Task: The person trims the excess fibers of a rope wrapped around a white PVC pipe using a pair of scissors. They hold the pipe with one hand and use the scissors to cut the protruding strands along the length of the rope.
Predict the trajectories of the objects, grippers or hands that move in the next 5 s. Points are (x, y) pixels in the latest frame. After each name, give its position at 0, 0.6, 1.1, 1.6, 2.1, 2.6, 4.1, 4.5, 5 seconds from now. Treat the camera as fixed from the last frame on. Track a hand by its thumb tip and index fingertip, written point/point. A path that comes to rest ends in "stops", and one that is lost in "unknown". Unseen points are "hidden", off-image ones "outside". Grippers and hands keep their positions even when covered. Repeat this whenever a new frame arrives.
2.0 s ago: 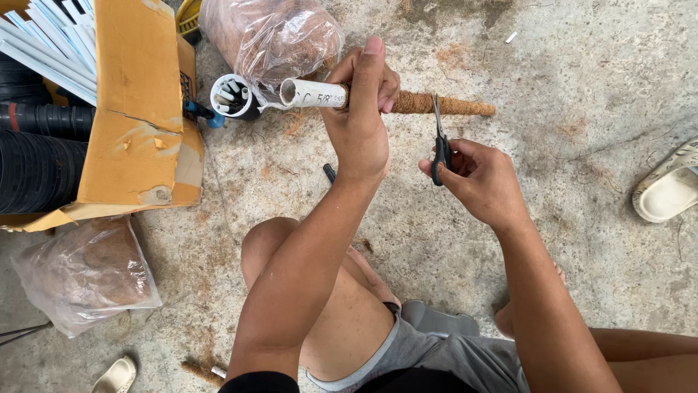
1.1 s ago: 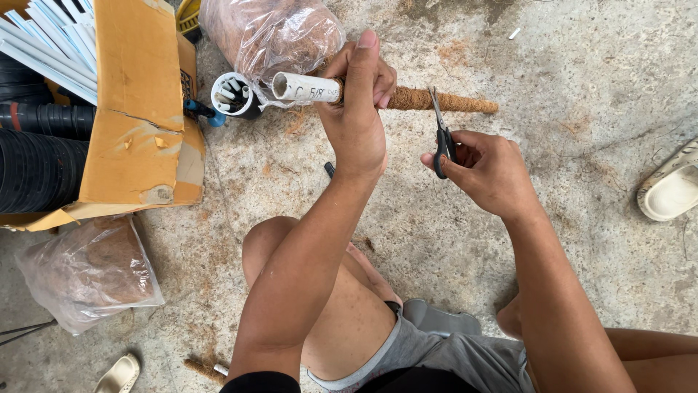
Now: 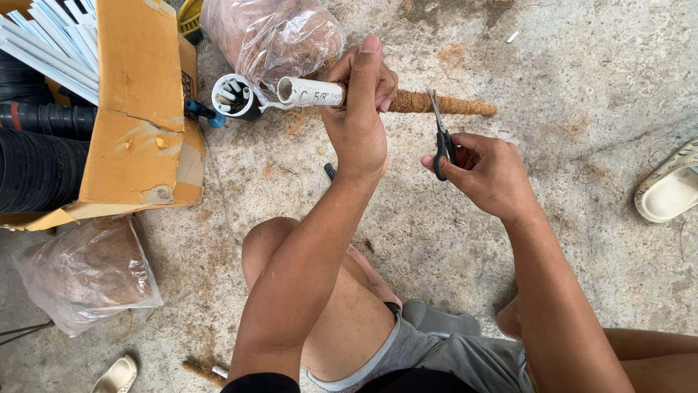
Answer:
white PVC pipe wrapped in brown coir fiber: (401, 102) (401, 101) (416, 104) (434, 105) (439, 115) (450, 122) (427, 107) (431, 103) (407, 97)
black-handled scissors: (442, 135) (445, 136) (455, 138) (464, 143) (465, 156) (471, 154) (459, 152) (443, 147) (439, 151)
left hand: (370, 53)/(373, 99) (369, 53)/(372, 97) (394, 64)/(391, 109) (413, 79)/(390, 122) (386, 124)/(385, 125) (406, 146)/(389, 142) (372, 82)/(374, 124) (382, 78)/(385, 124) (351, 56)/(365, 101)
right hand: (425, 163)/(452, 177) (429, 160)/(450, 171) (443, 167)/(451, 157) (454, 172)/(458, 159) (459, 186)/(457, 163) (465, 184)/(484, 186) (454, 181)/(459, 176) (431, 178)/(443, 168) (427, 184)/(440, 177)

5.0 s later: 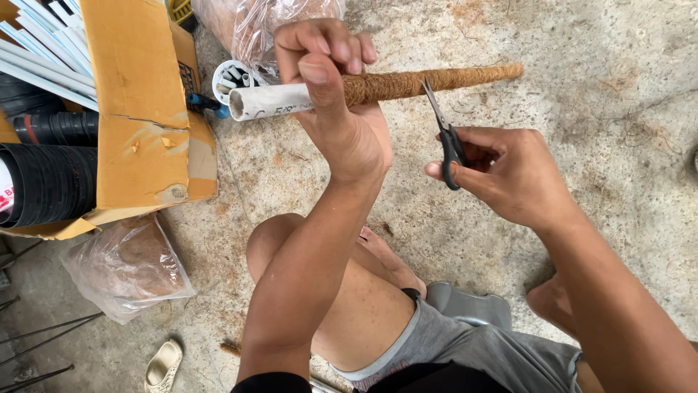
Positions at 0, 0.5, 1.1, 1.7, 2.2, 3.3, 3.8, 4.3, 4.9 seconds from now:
white PVC pipe wrapped in brown coir fiber: (390, 85) (392, 86) (373, 88) (388, 99) (401, 89) (420, 87) (315, 212) (311, 152) outside
black-handled scissors: (446, 133) (443, 131) (416, 129) (437, 136) (432, 129) outside outside hidden hidden
left hand: (314, 49)/(345, 94) (312, 73)/(339, 53) (275, 40)/(297, 66) (305, 70)/(324, 88) (306, 67)/(337, 87) outside/(210, 66) unknown
right hand: (433, 173)/(450, 162) (430, 169)/(443, 156) (399, 166)/(425, 169) (428, 173)/(438, 163) (412, 163)/(429, 154) outside outside unknown

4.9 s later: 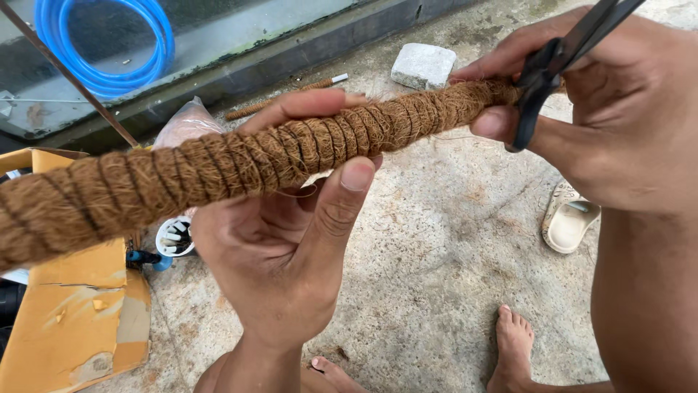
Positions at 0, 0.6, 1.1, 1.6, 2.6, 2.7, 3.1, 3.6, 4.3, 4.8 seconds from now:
white PVC pipe wrapped in brown coir fiber: (289, 153) (286, 96) (326, 91) (366, 106) (432, 200) (452, 191) (474, 144) (643, 129) (486, 135) (273, 124)
black-handled scissors: (558, 60) (622, 40) (667, 72) (474, 258) (503, 345) (520, 308) (605, 249) outside outside (454, 258)
left hand: (352, 171)/(321, 125) (334, 115)/(329, 102) (272, 74)/(299, 93) unknown
right hand: (483, 120)/(492, 80) (515, 83)/(545, 60) (589, 113)/(585, 101) (434, 280)/(425, 265) (532, 359)/(468, 344) (548, 330)/(472, 317) (613, 222)/(560, 306) outside outside/(668, 375) (460, 238)/(442, 242)

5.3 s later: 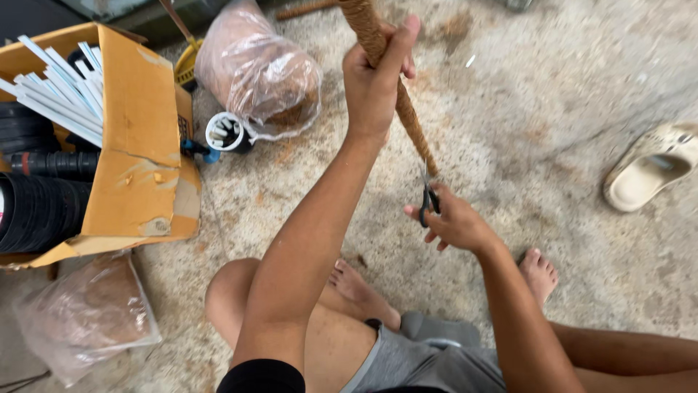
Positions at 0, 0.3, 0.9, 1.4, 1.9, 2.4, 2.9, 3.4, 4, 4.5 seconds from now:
white PVC pipe wrapped in brown coir fiber: (393, 79) (376, 82) (372, 95) (374, 99) (380, 102) (381, 109) (378, 112) (376, 102) (372, 104) (369, 107)
black-handled scissors: (426, 196) (436, 158) (413, 157) (412, 153) (415, 154) (410, 162) (412, 160) (413, 160) (405, 155) (405, 152)
left hand: (407, 37)/(405, 63) (385, 45)/(379, 77) (374, 65)/(374, 96) (366, 74)/(368, 106) (374, 80)/(375, 113) (373, 72)/(366, 106) (370, 80)/(367, 114) (351, 85)/(362, 94) (299, 106)/(353, 104) (292, 110)/(354, 108)
right hand: (408, 209)/(429, 190) (414, 174)/(428, 175) (396, 181)/(410, 179) (398, 177)/(399, 159) (401, 180)/(408, 169) (397, 192)/(409, 178) (399, 191)/(423, 193) (399, 191)/(415, 177) (387, 186)/(404, 174) (391, 181)/(422, 186)

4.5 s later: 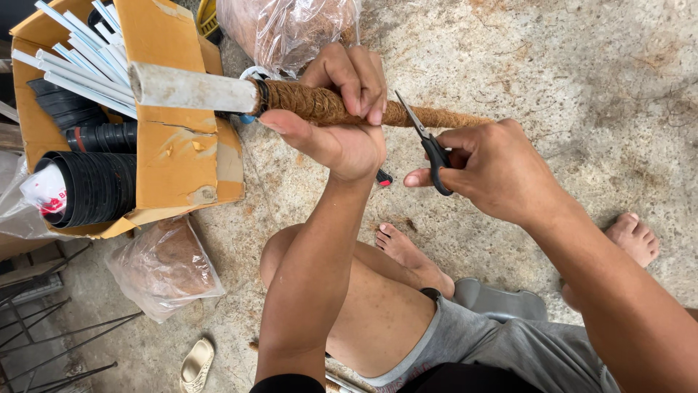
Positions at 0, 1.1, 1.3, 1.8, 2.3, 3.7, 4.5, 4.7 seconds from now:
white PVC pipe wrapped in brown coir fiber: (369, 110) (378, 116) (376, 106) (366, 115) (374, 117) (381, 125) (386, 126) (391, 127)
black-handled scissors: (430, 144) (451, 145) (455, 147) (449, 160) (442, 148) (463, 145) (465, 155) (462, 158)
left hand: (263, 136)/(352, 107) (281, 152)/(378, 119) (287, 137)/(374, 111) (258, 136)/(331, 99) (270, 145)/(351, 111) (273, 163)/(366, 120) (260, 168)/(369, 118) (262, 169)/(370, 119)
right hand: (411, 184)/(452, 186) (437, 186)/(458, 163) (428, 191)/(445, 160) (428, 197)/(439, 168) (426, 182)/(444, 165) (445, 186)/(461, 162) (453, 192)/(482, 180) (453, 198)/(482, 185)

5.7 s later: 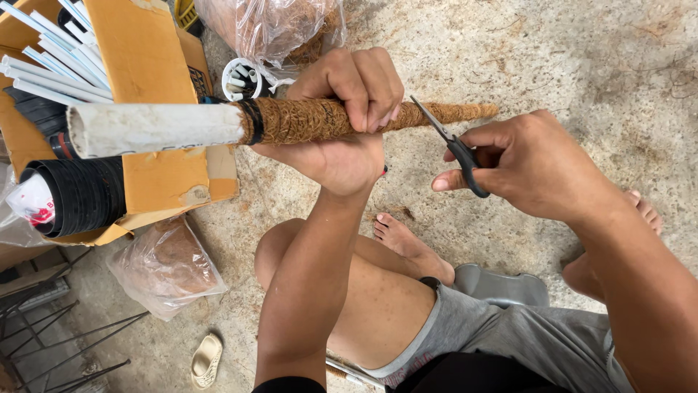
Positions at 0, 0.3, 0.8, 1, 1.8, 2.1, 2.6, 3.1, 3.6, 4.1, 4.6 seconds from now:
white PVC pipe wrapped in brown coir fiber: (373, 117) (370, 118) (372, 127) (372, 129) (377, 139) (384, 145) (386, 149) (386, 146) (377, 104) (363, 90) (373, 83)
black-handled scissors: (456, 146) (456, 146) (474, 139) (469, 147) (482, 150) (481, 151) (493, 146) (484, 154) (472, 131) (436, 137) (441, 128)
left hand: (238, 154)/(355, 119) (239, 157)/(352, 126) (233, 150)/(353, 139) (225, 145)/(356, 146) (223, 146)/(362, 158) (233, 150)/(370, 167) (257, 152)/(366, 172) (228, 145)/(367, 170) (234, 133)/(364, 98) (270, 115)/(359, 82) (298, 115)/(367, 78)
right hand: (436, 184)/(463, 172) (439, 190)/(461, 170) (451, 181)/(483, 174) (461, 191)/(502, 181) (470, 197)/(491, 169) (485, 202)/(504, 170) (481, 202)/(498, 156) (489, 200)/(504, 162) (439, 174)/(463, 164) (405, 172)/(443, 168) (410, 170)/(454, 157)

